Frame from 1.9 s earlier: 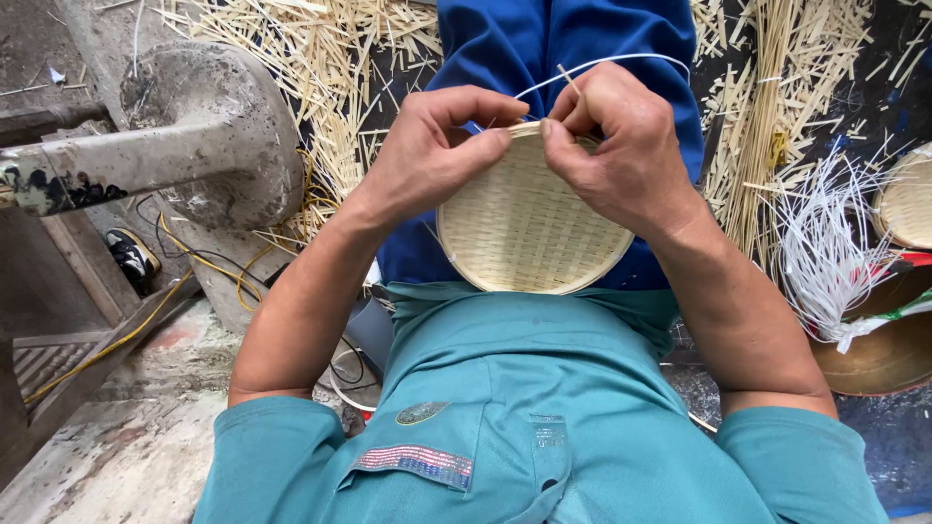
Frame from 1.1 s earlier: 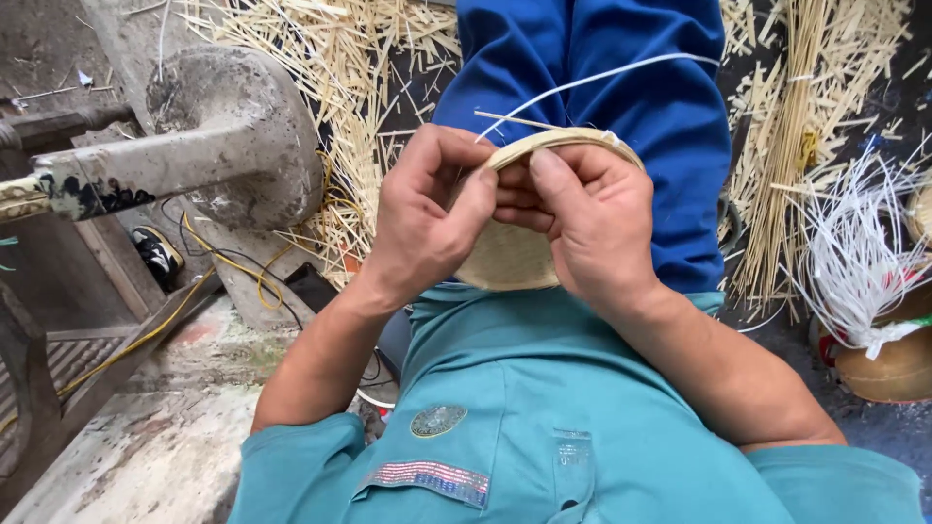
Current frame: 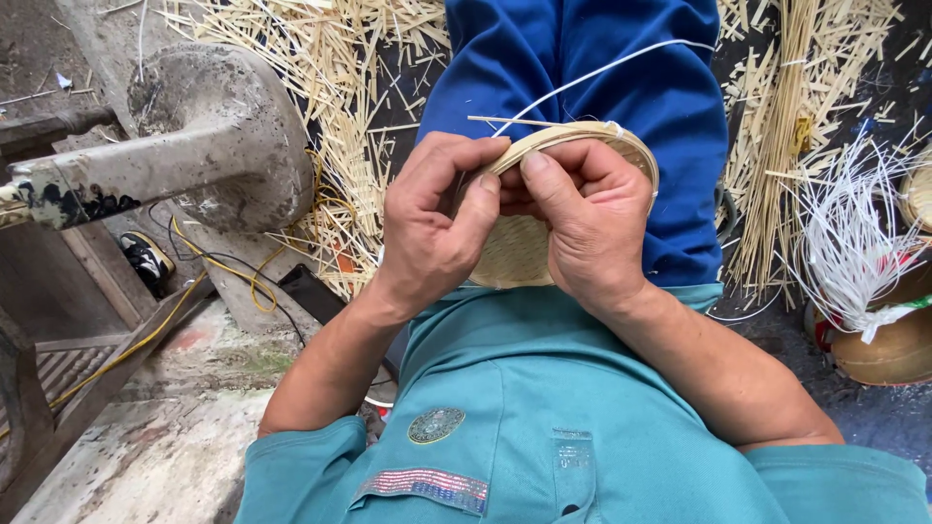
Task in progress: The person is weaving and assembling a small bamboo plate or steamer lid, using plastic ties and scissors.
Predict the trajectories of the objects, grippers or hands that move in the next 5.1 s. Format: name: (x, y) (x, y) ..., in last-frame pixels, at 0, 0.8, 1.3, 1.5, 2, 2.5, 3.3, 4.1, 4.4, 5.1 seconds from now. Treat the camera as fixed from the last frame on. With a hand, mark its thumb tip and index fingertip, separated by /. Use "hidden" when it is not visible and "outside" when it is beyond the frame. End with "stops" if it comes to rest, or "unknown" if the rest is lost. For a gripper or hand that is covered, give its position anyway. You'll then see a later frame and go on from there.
white plastic tie strip: (597, 71) (606, 72) (602, 73) (605, 71) (606, 64) (605, 67) (573, 54) (593, 55) (594, 49) (605, 61)
left hand: (489, 177)/(501, 147) (499, 181)/(508, 149) (503, 183)/(515, 153) (504, 184)/(516, 154) (503, 181)/(515, 152) (484, 154)/(501, 124) (512, 136)/(513, 123) (516, 124)/(514, 125) (520, 127)/(515, 129) (521, 134)/(528, 132)
right hand: (542, 160)/(530, 161) (560, 157)/(542, 163) (547, 168)/(544, 164) (550, 168)/(547, 165) (549, 165)/(542, 164) (566, 180)/(546, 183) (591, 140)/(571, 122) (560, 122)/(567, 120) (562, 119)/(570, 127) (556, 130)/(568, 131)

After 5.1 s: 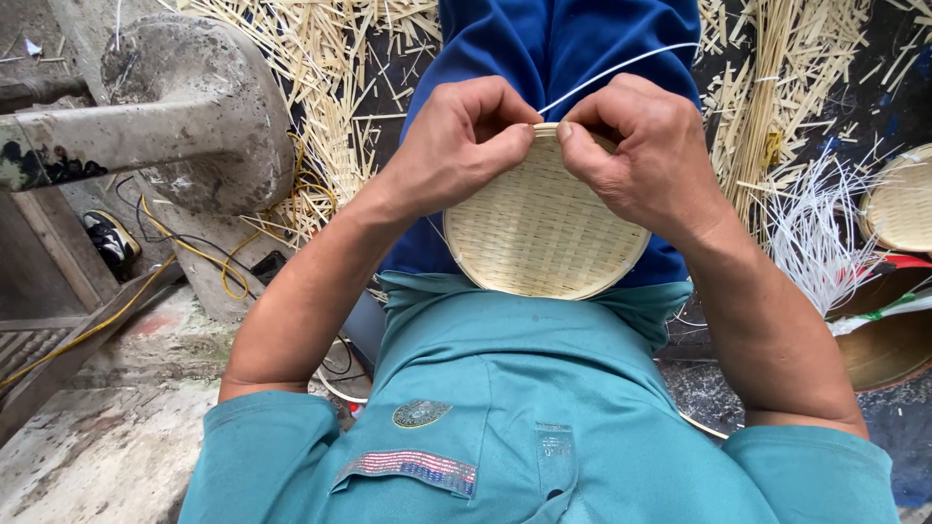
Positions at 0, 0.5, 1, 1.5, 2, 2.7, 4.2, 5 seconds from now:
white plastic tie strip: (615, 67) (614, 77) (606, 81) (577, 83) (579, 88) (556, 85) outside (575, 8)
right hand: (564, 130)/(574, 132) (571, 129)/(559, 107) (567, 124)/(555, 103) (562, 117)/(576, 116) (565, 128)/(569, 130) (576, 79)/(568, 68) (574, 2)/(567, 16) (571, 16)/(572, 29)

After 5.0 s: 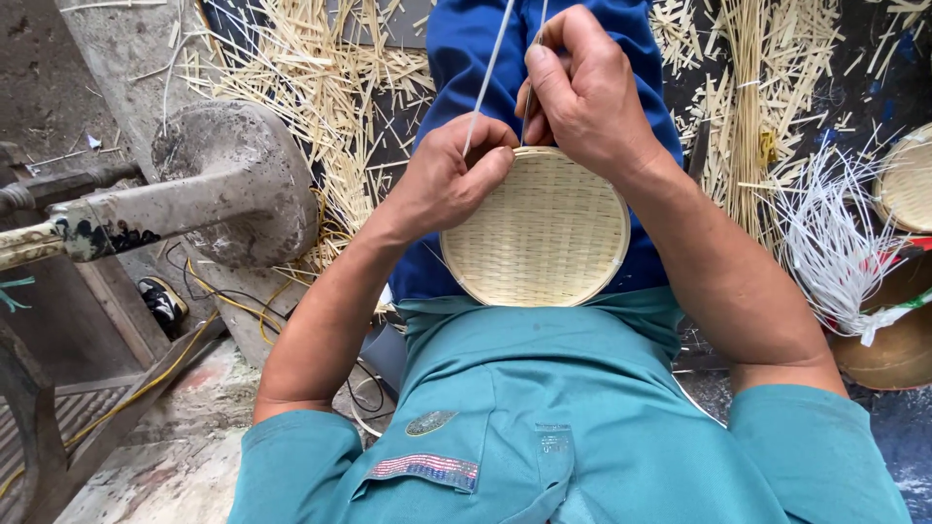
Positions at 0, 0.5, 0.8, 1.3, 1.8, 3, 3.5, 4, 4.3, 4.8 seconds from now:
round woven bamboo plate: (534, 227) (533, 224) (529, 223) (527, 218) (534, 223) (521, 217) (513, 209) stops
white plastic tie strip: (536, 36) (512, 16) (505, 15) (514, 59) (643, 79) (553, 133) (518, 146) (490, 122) (470, 96) (541, 112)
left hand: (509, 154)/(513, 148) (509, 149)/(514, 145) (500, 145)/(518, 135) (497, 144)/(513, 133) (508, 151)/(520, 135) (493, 147)/(505, 137) (482, 144)/(494, 132) (487, 143)/(499, 130) (482, 146)/(496, 129) (483, 151)/(497, 133)
right hand: (533, 44)/(537, 55) (517, 101)/(517, 124) (513, 116)/(527, 108) (568, 283)/(541, 254) (558, 74)/(563, 60) (578, 181)/(599, 179) (505, 210)/(533, 209) (486, 203)/(497, 191) (501, 184)/(520, 183) (494, 175)/(516, 173)

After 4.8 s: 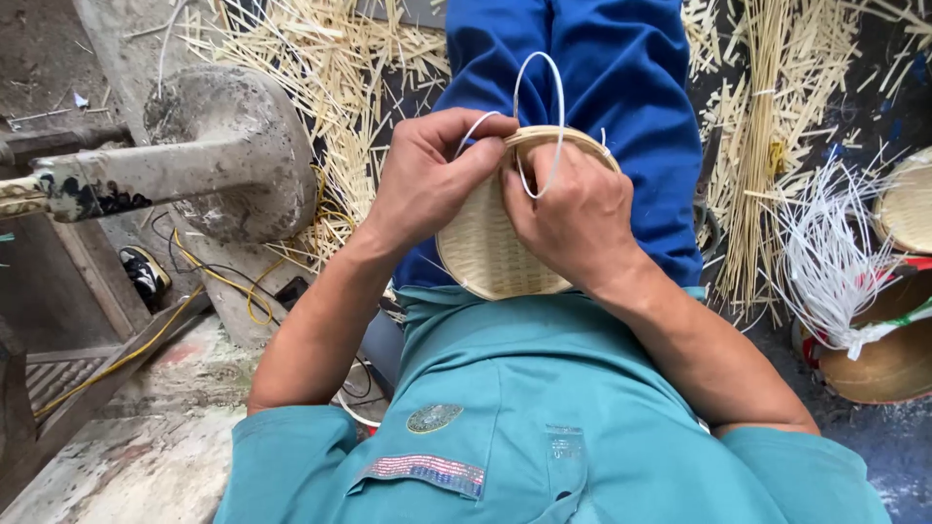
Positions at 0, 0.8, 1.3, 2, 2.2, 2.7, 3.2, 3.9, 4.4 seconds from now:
round woven bamboo plate: (524, 214) (526, 210) (548, 240) (543, 233) (538, 229) (528, 226) (543, 232) (554, 231) (552, 224)
white plastic tie strip: (559, 109) (531, 170) (529, 115) (560, 118) (543, 139) (550, 159) (597, 131) (604, 146) (597, 121)
left hand: (498, 145)/(512, 128) (487, 135)/(502, 122) (543, 174)/(529, 153) (539, 170)/(526, 157) (528, 161)/(520, 153) (528, 158)/(521, 148) (535, 164)/(537, 151) (531, 177)/(559, 151) (530, 170)/(544, 148)
right hand: (506, 172)/(529, 170) (579, 241)/(587, 235) (545, 93)/(543, 70) (580, 119)/(607, 104) (639, 106)/(655, 78) (542, 220)/(546, 183) (600, 206)/(610, 200) (577, 160)/(577, 154) (592, 180)/(586, 152)

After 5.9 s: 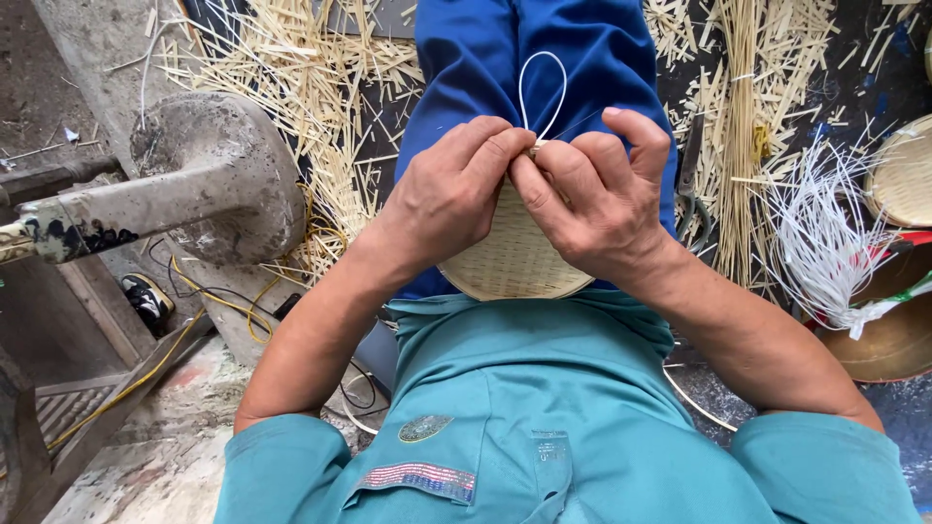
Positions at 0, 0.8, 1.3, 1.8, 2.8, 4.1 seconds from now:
round woven bamboo plate: (524, 226) (524, 222) (533, 223) (523, 231) (550, 253) (494, 228)
white plastic tie strip: (543, 73) (543, 119) (519, 217) (552, 215) (560, 187) (581, 107)
left hand: (505, 168)/(527, 129) (500, 175)/(539, 133) (520, 192)/(546, 139) (530, 176)/(536, 151) (537, 218)/(542, 192) (463, 172)/(466, 145)
right hand: (541, 171)/(518, 152) (516, 207)/(530, 198) (505, 250)/(507, 240) (539, 275)/(544, 246) (603, 199)/(597, 202) (707, 150)/(711, 161)

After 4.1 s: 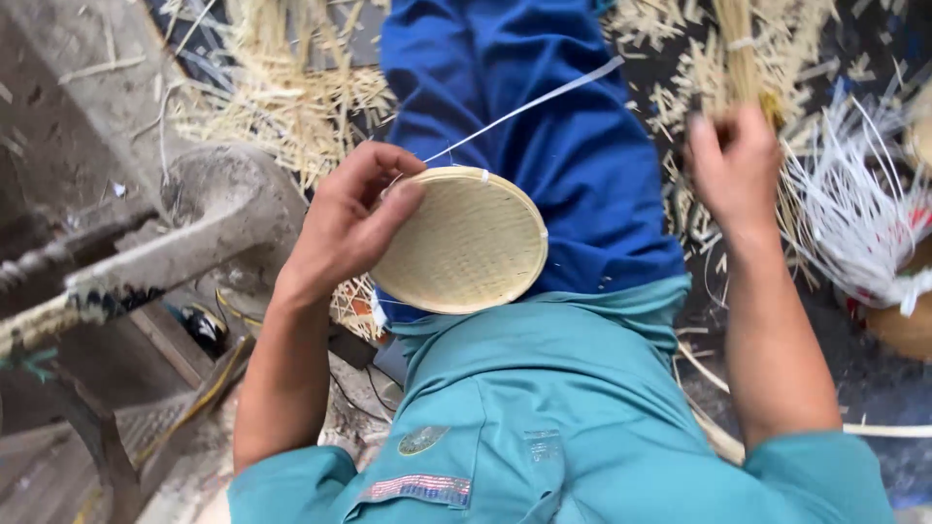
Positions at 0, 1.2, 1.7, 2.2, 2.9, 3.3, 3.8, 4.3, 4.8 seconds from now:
round woven bamboo plate: (459, 240) (504, 244) (521, 266) (497, 182) (486, 161) (486, 198) (506, 244) (516, 251) (514, 244)
white plastic tie strip: (524, 109) (487, 72) (509, 111) (515, 47) (440, 76) (473, 63) (505, 76) (510, 73) (500, 69)
metal scissors with grey-green handles: hidden (669, 217) (680, 233) (730, 152) hidden hidden hidden hidden hidden
left hand: (419, 192)/(419, 165) (482, 225)/(472, 119) (518, 258)/(508, 124) (417, 145)/(434, 120) (399, 161)/(411, 117) (377, 153)/(408, 124) (461, 171)/(487, 166) (484, 184)/(488, 178) (463, 180)/(485, 158)
right hand: (696, 119)/(705, 129) (666, 293)/(723, 204) (685, 306)/(720, 210) (700, 195)/(747, 182) (602, 140)/(585, 130) (604, 196)/(588, 189) (517, 156)/(516, 150) (511, 173)/(537, 170) (515, 155)/(532, 150)

